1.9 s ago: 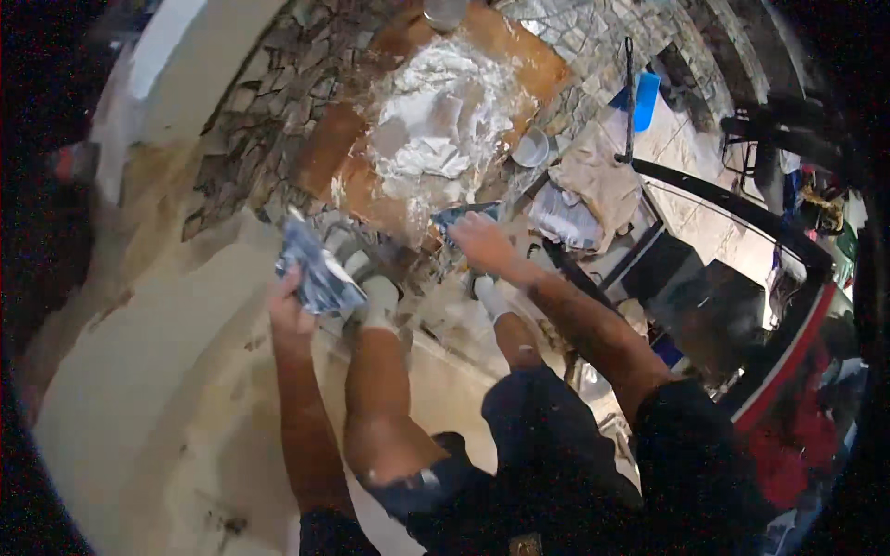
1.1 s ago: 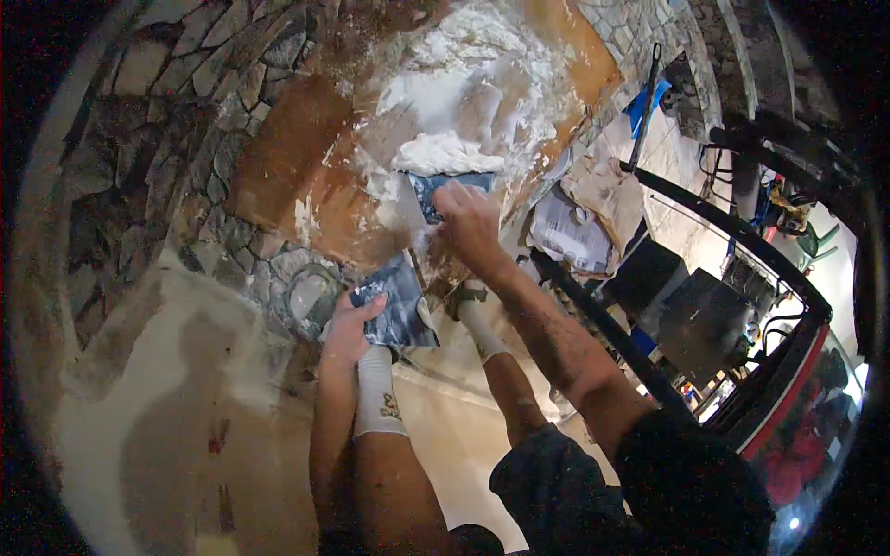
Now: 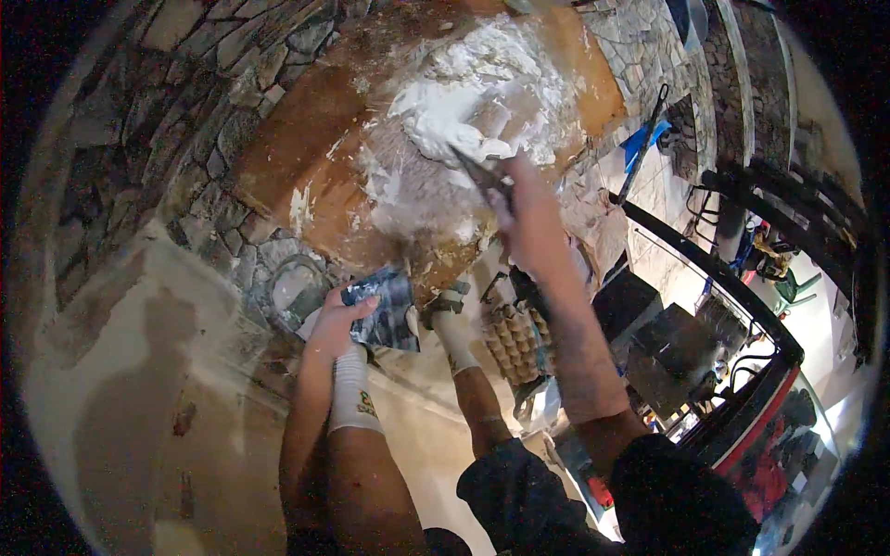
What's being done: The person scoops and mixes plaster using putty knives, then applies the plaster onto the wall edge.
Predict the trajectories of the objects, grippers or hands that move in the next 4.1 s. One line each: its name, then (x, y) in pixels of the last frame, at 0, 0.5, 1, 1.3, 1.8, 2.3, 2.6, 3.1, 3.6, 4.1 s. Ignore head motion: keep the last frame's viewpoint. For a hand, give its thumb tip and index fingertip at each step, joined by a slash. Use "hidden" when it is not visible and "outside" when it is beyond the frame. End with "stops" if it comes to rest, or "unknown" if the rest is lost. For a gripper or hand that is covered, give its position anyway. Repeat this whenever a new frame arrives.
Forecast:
wide steel putty knife: (382, 309) (332, 289) (343, 227) (384, 218) outside hidden hidden hidden hidden hidden
wide steel putty knife: (481, 177) (418, 183) (491, 192) (476, 246) (764, 408) hidden hidden hidden hidden hidden
lump of white plaster: hidden hidden (454, 163) (434, 231) (710, 529) hidden hidden hidden hidden hidden
left hand: (368, 299)/(367, 284) (314, 284)/(306, 265) (322, 216)/(324, 200) (364, 208)/(376, 185) outside/(734, 530) unknown
right hand: (502, 194)/(500, 171) (416, 201)/(406, 172) (500, 210)/(502, 184) (464, 295)/(471, 250) (748, 409)/(787, 388) unknown

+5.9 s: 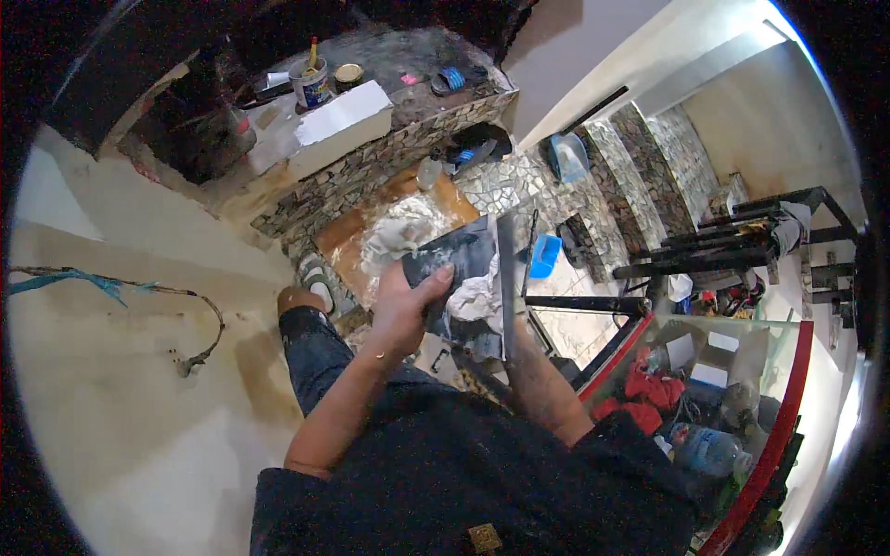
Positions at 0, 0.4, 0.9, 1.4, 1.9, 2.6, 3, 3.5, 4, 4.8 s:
wide steel putty knife: (460, 281) (379, 264) (387, 275) (390, 282) (365, 280) (384, 272) (378, 261) (383, 250) (367, 246) (355, 258)
wide steel putty knife: (508, 278) (527, 230) (429, 231) (414, 276) (394, 297) (449, 290) (474, 257) (467, 272) (414, 300) (394, 265)
lump of white plaster: (474, 297) (398, 262) (403, 276) (402, 284) (407, 280) (418, 274) (401, 260) (410, 249) (394, 241) (380, 251)
left hand: (447, 262)/(448, 255) (365, 269)/(358, 253) (368, 256)/(369, 245) (384, 258)/(389, 255) (366, 280)/(362, 270) (379, 262)/(379, 248) (368, 253)/(366, 242) (365, 243)/(356, 234) (361, 235)/(351, 230) (354, 253)/(351, 247)
right hand: (497, 239)/(476, 237) (531, 237)/(533, 221) (458, 251)/(428, 222) (429, 289)/(412, 265) (419, 307)/(401, 290) (445, 313)/(434, 273) (479, 293)/(487, 233) (464, 301)/(459, 257) (453, 316)/(418, 290) (421, 293)/(399, 263)

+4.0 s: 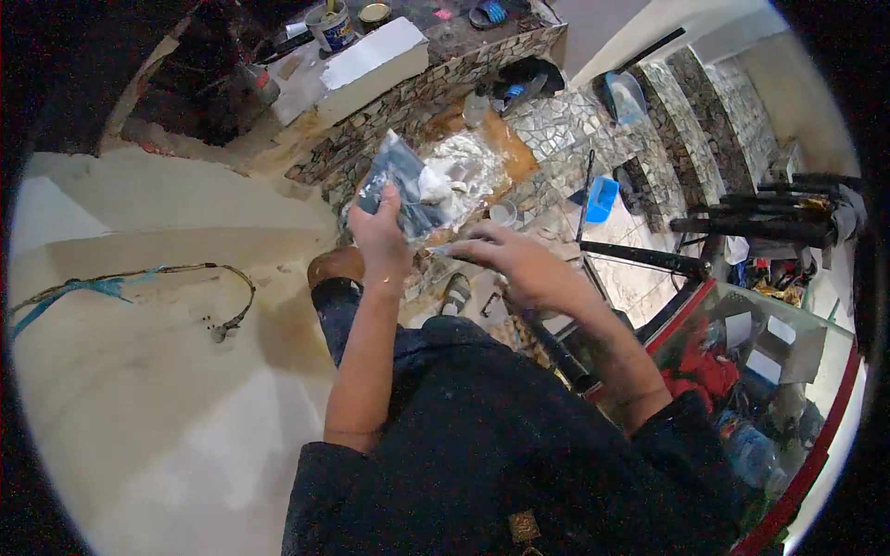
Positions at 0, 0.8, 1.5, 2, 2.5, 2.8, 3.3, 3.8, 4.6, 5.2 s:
wide steel putty knife: (403, 190) (390, 205) (329, 131) (355, 70) (373, 72) (359, 90) (328, 229) (314, 300) (309, 315) (336, 286)
wide steel putty knife: (456, 250) (433, 211) (400, 139) (507, 39) (447, 80) outside (144, 118) (135, 179) (122, 194) (124, 209)
lump of white plaster: (434, 183) (418, 195) (367, 123) (397, 64) (396, 48) (380, 72) hidden hidden hidden hidden
left hand: (395, 179)/(384, 174) (388, 199)/(386, 192) (319, 119)/(334, 110) (328, 50)/(350, 52) (349, 61)/(340, 77) (329, 89)/(339, 83) (303, 224)/(318, 218) (296, 287)/(308, 279) (314, 298)/(320, 286) (336, 288)/(327, 260)
right hand: (501, 268)/(461, 240) (465, 243)/(438, 209) (372, 226)/(384, 99) (537, 100)/(487, 10) (512, 88)/(433, 81) outside (161, 107)/(143, 84) (144, 201)/(144, 196) (140, 218)/(124, 202) (133, 230)/(110, 195)

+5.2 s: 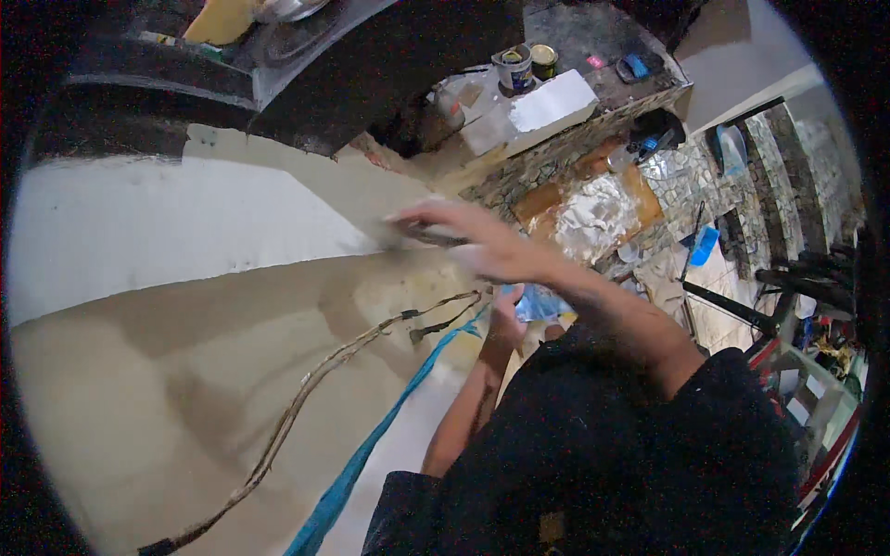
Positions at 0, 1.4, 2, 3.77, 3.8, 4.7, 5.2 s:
wide steel putty knife: (535, 303) (504, 172) (506, 330) (530, 216) (530, 203) (534, 158) (530, 307)
wide steel putty knife: (424, 234) (583, 215) (367, 187) (608, 179) (616, 179) (607, 167) (437, 165)
lump of white plaster: hidden (523, 154) hidden (544, 204) (551, 190) (554, 145) hidden
left hand: (536, 305)/(528, 281) (485, 178)/(475, 180) (497, 324)/(497, 310) (514, 221)/(507, 206) (520, 205)/(511, 190) (521, 164)/(517, 170) (514, 302)/(509, 297)
right hand: (440, 256)/(397, 215) (619, 235)/(579, 217) (398, 199)/(354, 171) (627, 203)/(601, 148) (630, 210)/(606, 152) (630, 198)/(586, 187) (442, 178)/(426, 147)

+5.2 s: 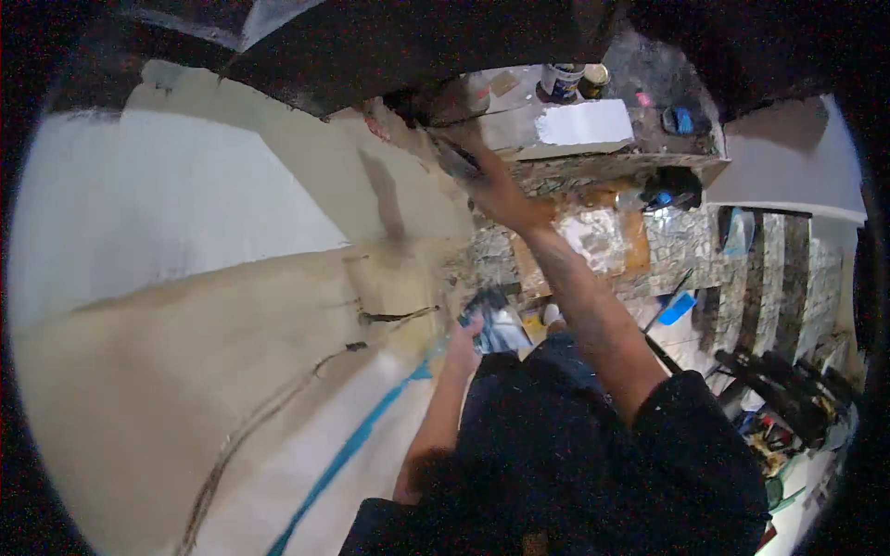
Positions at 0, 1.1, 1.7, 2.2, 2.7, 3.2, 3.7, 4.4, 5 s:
wide steel putty knife: (494, 322) (457, 342) (522, 286) (575, 231) (571, 196) (503, 324) (466, 346) (465, 340) (504, 289)
wide steel putty knife: (453, 157) (333, 172) (645, 242) (633, 255) (629, 240) (509, 174) (363, 162) (364, 162) (584, 241)
lump of white plaster: hidden hidden (538, 278) (601, 229) (595, 190) (517, 312) hidden hidden (515, 283)
left hand: (480, 313)/(476, 305) (463, 329)/(464, 316) (507, 274)/(504, 257) (564, 220)/(555, 197) (557, 194)/(547, 191) (492, 307)/(484, 296) (458, 334)/(461, 325) (459, 333)/(461, 320) (493, 284)/(491, 268)
right hand: (454, 172)/(449, 134) (343, 194)/(330, 146) (626, 289)/(636, 209) (619, 292)/(628, 240) (643, 273)/(611, 251) (513, 200)/(503, 150) (375, 170)/(365, 137) (372, 173)/(363, 138) (573, 284)/(573, 220)

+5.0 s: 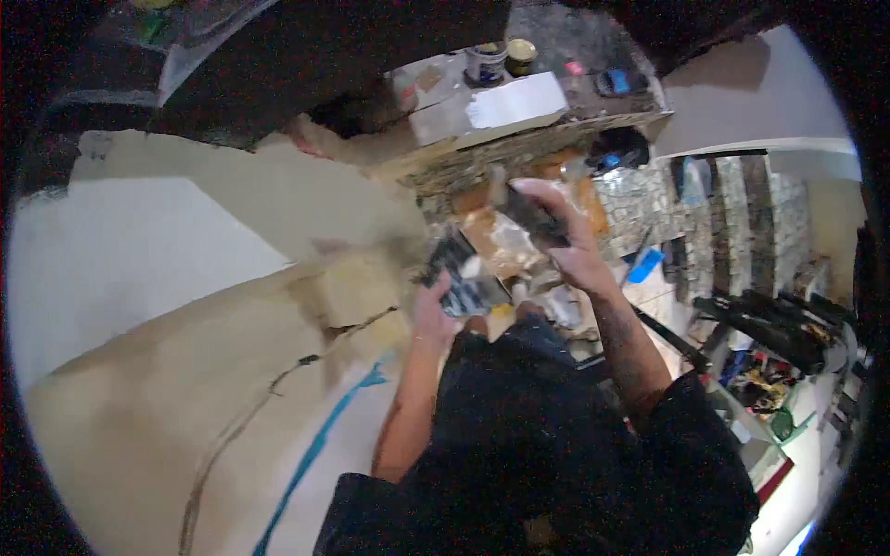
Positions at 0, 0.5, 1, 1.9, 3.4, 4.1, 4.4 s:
wide steel putty knife: (462, 275) (542, 196) (570, 168) (599, 163) (434, 338) (436, 335) (427, 341)
wide steel putty knife: (526, 211) (594, 219) (591, 169) (646, 187) (310, 169) (334, 167) (299, 214)
lump of white plaster: (471, 267) (562, 189) (586, 180) (631, 165) hidden hidden hidden
left hand: (449, 271)/(446, 257) (523, 181)/(517, 173) (558, 129)/(557, 129) (586, 144)/(580, 131) (426, 343)/(423, 333) (422, 329)/(426, 321) (421, 332)/(419, 319)
right hand: (522, 255)/(511, 193) (583, 255)/(585, 209) (616, 188)/(585, 153) (626, 218)/(631, 174) (324, 182)/(306, 150) (340, 195)/(321, 158) (312, 224)/(292, 190)

